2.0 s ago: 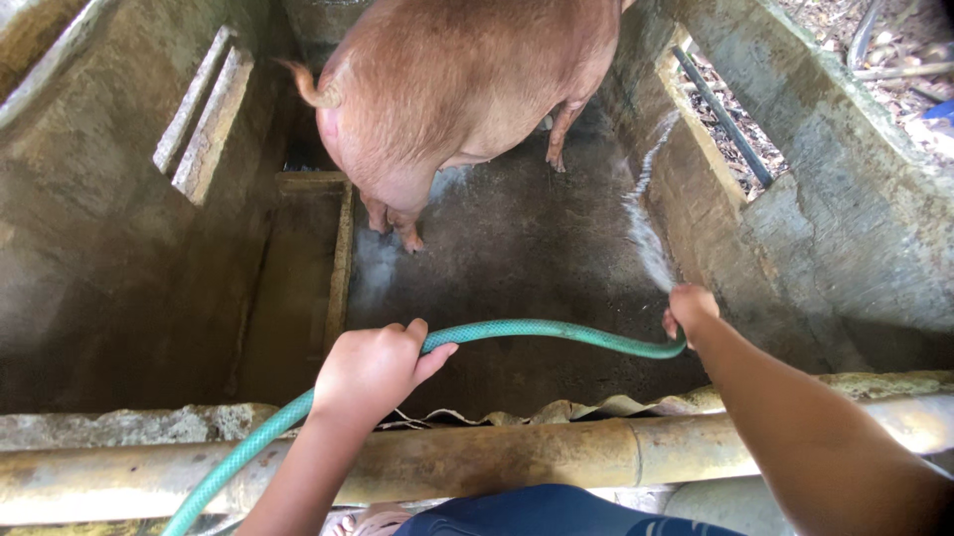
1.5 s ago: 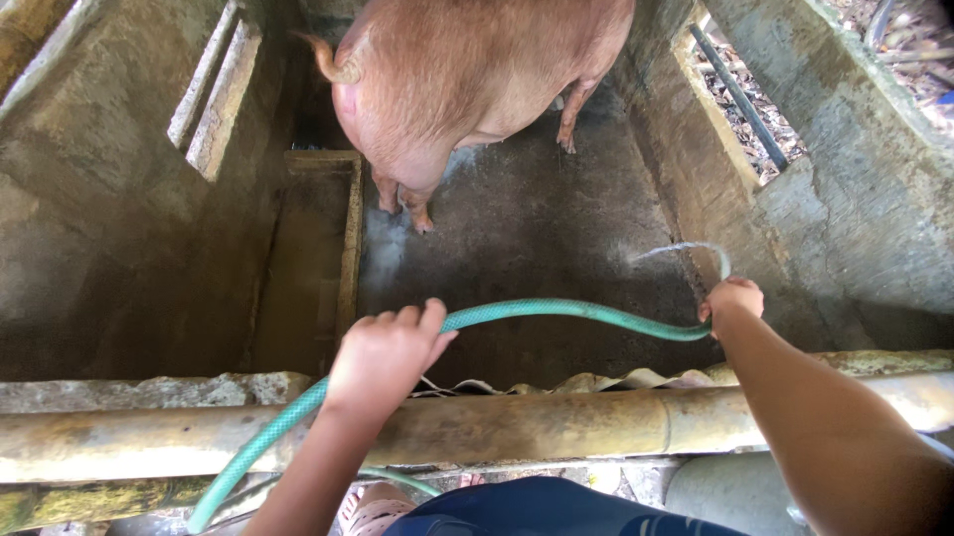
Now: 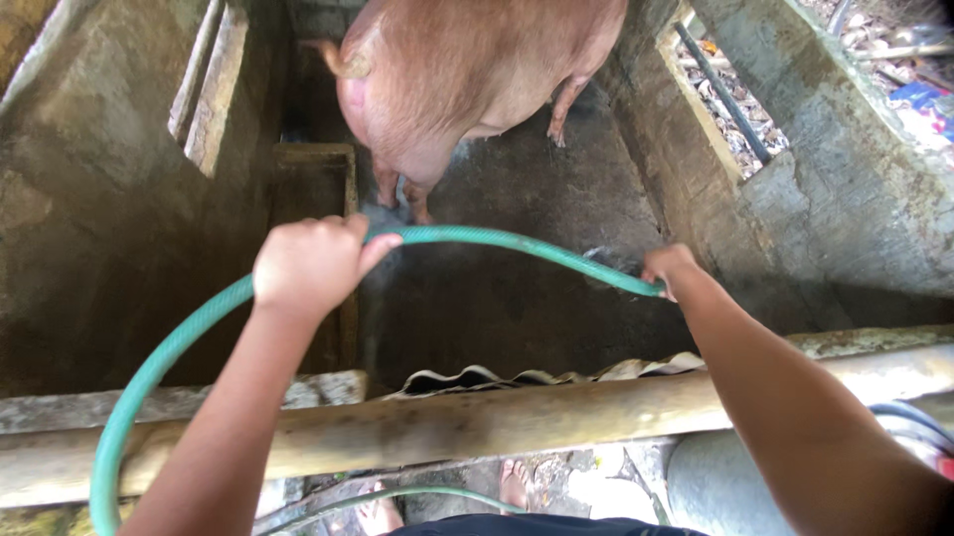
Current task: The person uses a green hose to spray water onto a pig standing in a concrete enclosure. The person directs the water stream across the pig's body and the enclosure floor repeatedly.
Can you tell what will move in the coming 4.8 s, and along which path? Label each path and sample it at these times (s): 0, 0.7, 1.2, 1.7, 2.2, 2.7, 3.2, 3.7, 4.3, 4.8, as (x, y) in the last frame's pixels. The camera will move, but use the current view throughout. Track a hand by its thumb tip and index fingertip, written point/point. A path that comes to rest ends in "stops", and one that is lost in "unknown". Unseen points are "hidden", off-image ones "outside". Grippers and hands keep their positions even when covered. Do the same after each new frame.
green garden hose: (440, 234) (468, 293) (484, 277) (493, 278) (495, 265) (483, 290) (484, 288) (489, 283) (493, 301) (505, 306)
left hand: (393, 241)/(343, 246) (450, 289)/(408, 293) (463, 282)/(424, 290) (493, 283)/(454, 287) (478, 273)/(438, 284) (480, 284)/(438, 293) (486, 282)/(444, 290) (486, 286)/(445, 295) (504, 296)/(463, 301) (517, 299)/(476, 303)
right hand: (649, 266)/(646, 266) (618, 315)/(618, 311) (647, 211)/(660, 202) (675, 240)/(677, 232) (668, 211)/(673, 200) (642, 302)/(637, 304) (634, 278)/(628, 285) (621, 211)/(618, 205) (604, 210)/(601, 207) (601, 202)/(598, 197)

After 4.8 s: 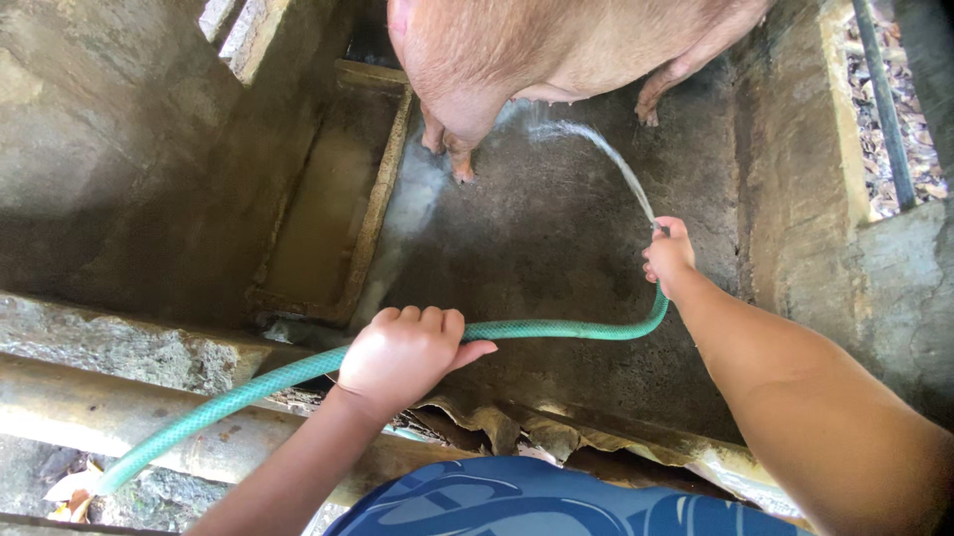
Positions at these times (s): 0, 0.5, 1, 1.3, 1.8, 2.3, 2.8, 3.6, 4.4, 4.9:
green garden hose: (492, 329) (498, 334) (498, 334) (502, 338) (498, 333) (498, 338) (496, 334) (501, 320) (507, 289) (542, 334)
left hand: (487, 350)/(434, 340) (493, 353)/(439, 345) (493, 353)/(438, 343) (495, 356)/(441, 347) (493, 351)/(440, 343) (493, 356)/(442, 345) (489, 354)/(439, 342) (495, 345)/(441, 323) (502, 293)/(456, 280) (530, 337)/(458, 336)
right hand: (657, 234)/(656, 225) (651, 238)/(650, 228) (654, 241)/(652, 232) (650, 246)/(648, 238) (659, 245)/(657, 236) (675, 282)/(676, 272) (685, 333)/(675, 340) (662, 359)/(659, 362) (659, 410)/(660, 421) (775, 362)/(787, 361)

